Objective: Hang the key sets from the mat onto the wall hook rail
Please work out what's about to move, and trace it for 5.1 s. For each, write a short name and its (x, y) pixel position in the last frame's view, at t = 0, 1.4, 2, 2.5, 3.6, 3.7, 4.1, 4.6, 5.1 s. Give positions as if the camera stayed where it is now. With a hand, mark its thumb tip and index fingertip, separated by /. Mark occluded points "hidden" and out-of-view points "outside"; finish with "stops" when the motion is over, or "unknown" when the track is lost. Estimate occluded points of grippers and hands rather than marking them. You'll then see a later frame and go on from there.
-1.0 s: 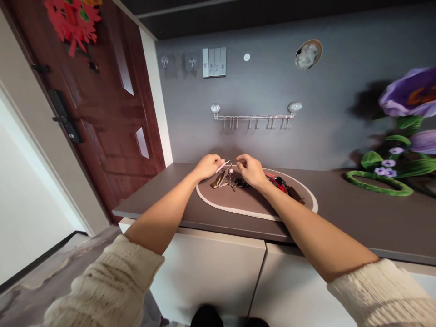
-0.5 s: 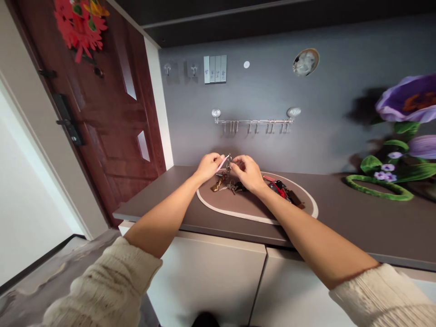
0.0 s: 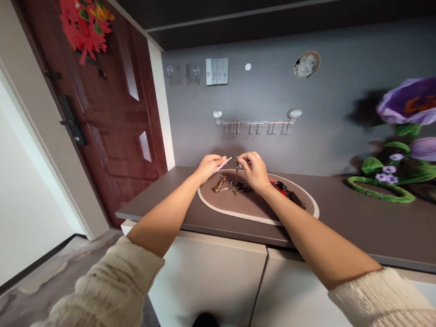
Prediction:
key set with pink loop: (232, 163) (228, 172) (226, 150) (220, 141) (224, 147) stops
key set with brown strap: (219, 184) (219, 184) (219, 184) (219, 184) (219, 184) (219, 184) (219, 184) (220, 179) (221, 173)
left hand: (228, 157)/(226, 165) (232, 157)/(230, 160) (214, 150)/(217, 155) (213, 151)/(216, 157) (216, 156)/(218, 158) (218, 157)/(219, 158) (226, 169)/(224, 171) (226, 177)/(224, 179) (227, 165)/(227, 165)
right hand: (240, 159)/(238, 161) (235, 159)/(235, 163) (232, 140)/(231, 142) (228, 135)/(226, 134) (233, 142)/(231, 143) (233, 145)/(231, 145) (238, 165)/(237, 165) (240, 171)/(237, 171) (237, 170)/(235, 169)

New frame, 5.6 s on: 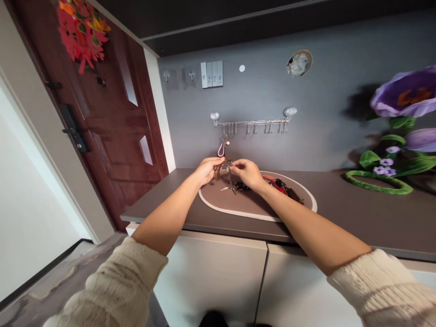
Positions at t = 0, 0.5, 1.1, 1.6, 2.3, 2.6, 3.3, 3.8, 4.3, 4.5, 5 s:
key set with brown strap: (223, 169) (223, 168) (227, 176) (226, 174) (226, 148) (226, 144) (224, 142) (226, 145) stops
left hand: (226, 159)/(227, 160) (224, 162)/(225, 164) (233, 163)/(233, 164) (231, 159)/(231, 160) (219, 152)/(221, 155) (220, 154)/(222, 156) (220, 154)/(222, 156) (219, 154)/(220, 157) (225, 162)/(225, 162) (229, 168)/(229, 168) (235, 181)/(231, 184)
right hand: (230, 167)/(231, 168) (237, 160)/(235, 163) (236, 158)/(235, 159) (234, 158)/(234, 160) (233, 135)/(232, 140) (233, 133)/(231, 135) (231, 132)/(230, 134) (232, 136)/(232, 139) (236, 144)/(236, 143) (239, 148)/(238, 147) (244, 169)/(241, 167)

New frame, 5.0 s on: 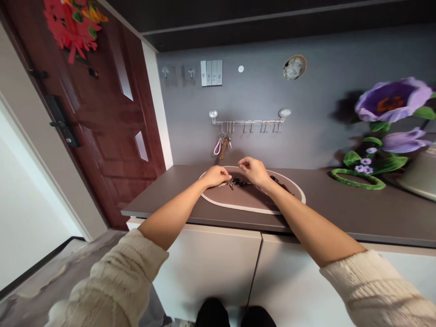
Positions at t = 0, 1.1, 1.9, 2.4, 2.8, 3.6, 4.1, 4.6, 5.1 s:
bunch of silver keys: (230, 183) (229, 173) (235, 159) (237, 144) (233, 140) (229, 141) stops
left hand: (232, 178)/(228, 180) (230, 164)/(228, 165) (236, 154)/(235, 155) (228, 154)/(228, 162) (226, 157)/(225, 163) (225, 157)/(224, 162) (224, 160)/(225, 163) (230, 168)/(232, 168) (238, 176)/(239, 179)
right hand: (241, 166)/(238, 164) (231, 167)/(231, 167) (238, 153)/(237, 156) (240, 137)/(240, 139) (237, 133)/(236, 133) (232, 135)/(231, 135) (233, 137)/(233, 138) (240, 152)/(239, 152) (247, 177)/(243, 176)

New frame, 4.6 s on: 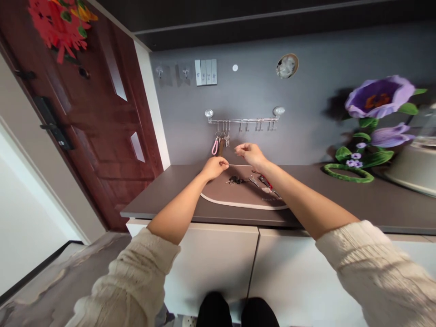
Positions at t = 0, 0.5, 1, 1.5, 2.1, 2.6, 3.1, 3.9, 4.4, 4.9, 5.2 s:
black-headed keys on ring: (233, 179) (233, 179) (234, 180) (236, 170) (238, 166) (240, 164) (237, 143) (230, 133) (230, 135) stops
left hand: (227, 166)/(229, 166) (235, 173)/(236, 176) (236, 175)/(236, 179) (235, 164)/(235, 166) (237, 161)/(236, 162) (233, 158)/(233, 161) (225, 155)/(226, 161) (226, 157)/(226, 162) (225, 158)/(226, 162) (227, 159)/(227, 164) (229, 161)/(230, 164)
right hand: (237, 150)/(235, 151) (244, 174)/(240, 174) (243, 175)/(238, 177) (242, 172)/(238, 172) (239, 162)/(240, 164) (242, 159)/(243, 161) (240, 140)/(241, 141) (232, 130)/(232, 131) unknown

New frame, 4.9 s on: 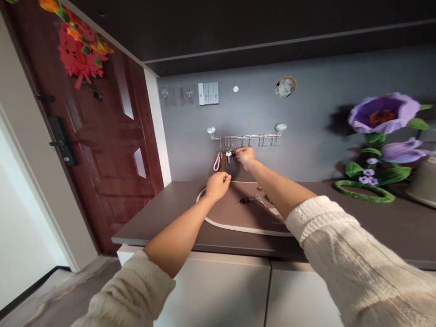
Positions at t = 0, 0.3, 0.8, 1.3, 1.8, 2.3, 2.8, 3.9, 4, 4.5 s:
small black-headed keys: (244, 201) (244, 201) (244, 201) (241, 200) (241, 191) (241, 185) (244, 187) (245, 151) (243, 151) (243, 154)
left hand: (229, 176)/(230, 181) (232, 179)/(233, 181) (243, 195)/(247, 193) (244, 197)/(245, 201) (241, 184)/(242, 186) (240, 179)/(239, 180) (244, 180)/(242, 181) (239, 175)/(240, 181) stops

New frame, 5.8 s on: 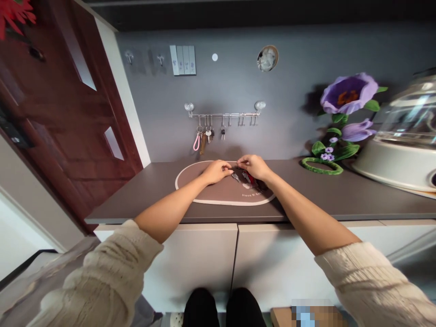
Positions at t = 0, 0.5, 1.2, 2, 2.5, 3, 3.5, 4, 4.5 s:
silver key on large ring: (236, 176) (234, 175) (232, 167) (232, 162) (236, 151) (234, 128) (231, 131) stops
left hand: (233, 172)/(233, 171) (231, 173)/(232, 176) (229, 163)/(229, 165) (232, 159)/(231, 160) (229, 159)/(229, 160) (226, 161)/(228, 162) stops
right hand: (239, 165)/(237, 165) (238, 170)/(236, 174) (235, 165)/(232, 164) (234, 158)/(235, 160) (238, 147)/(239, 149) (237, 127)/(236, 126) (233, 126)/(232, 125) (233, 130)/(232, 129) (233, 131)/(233, 131)

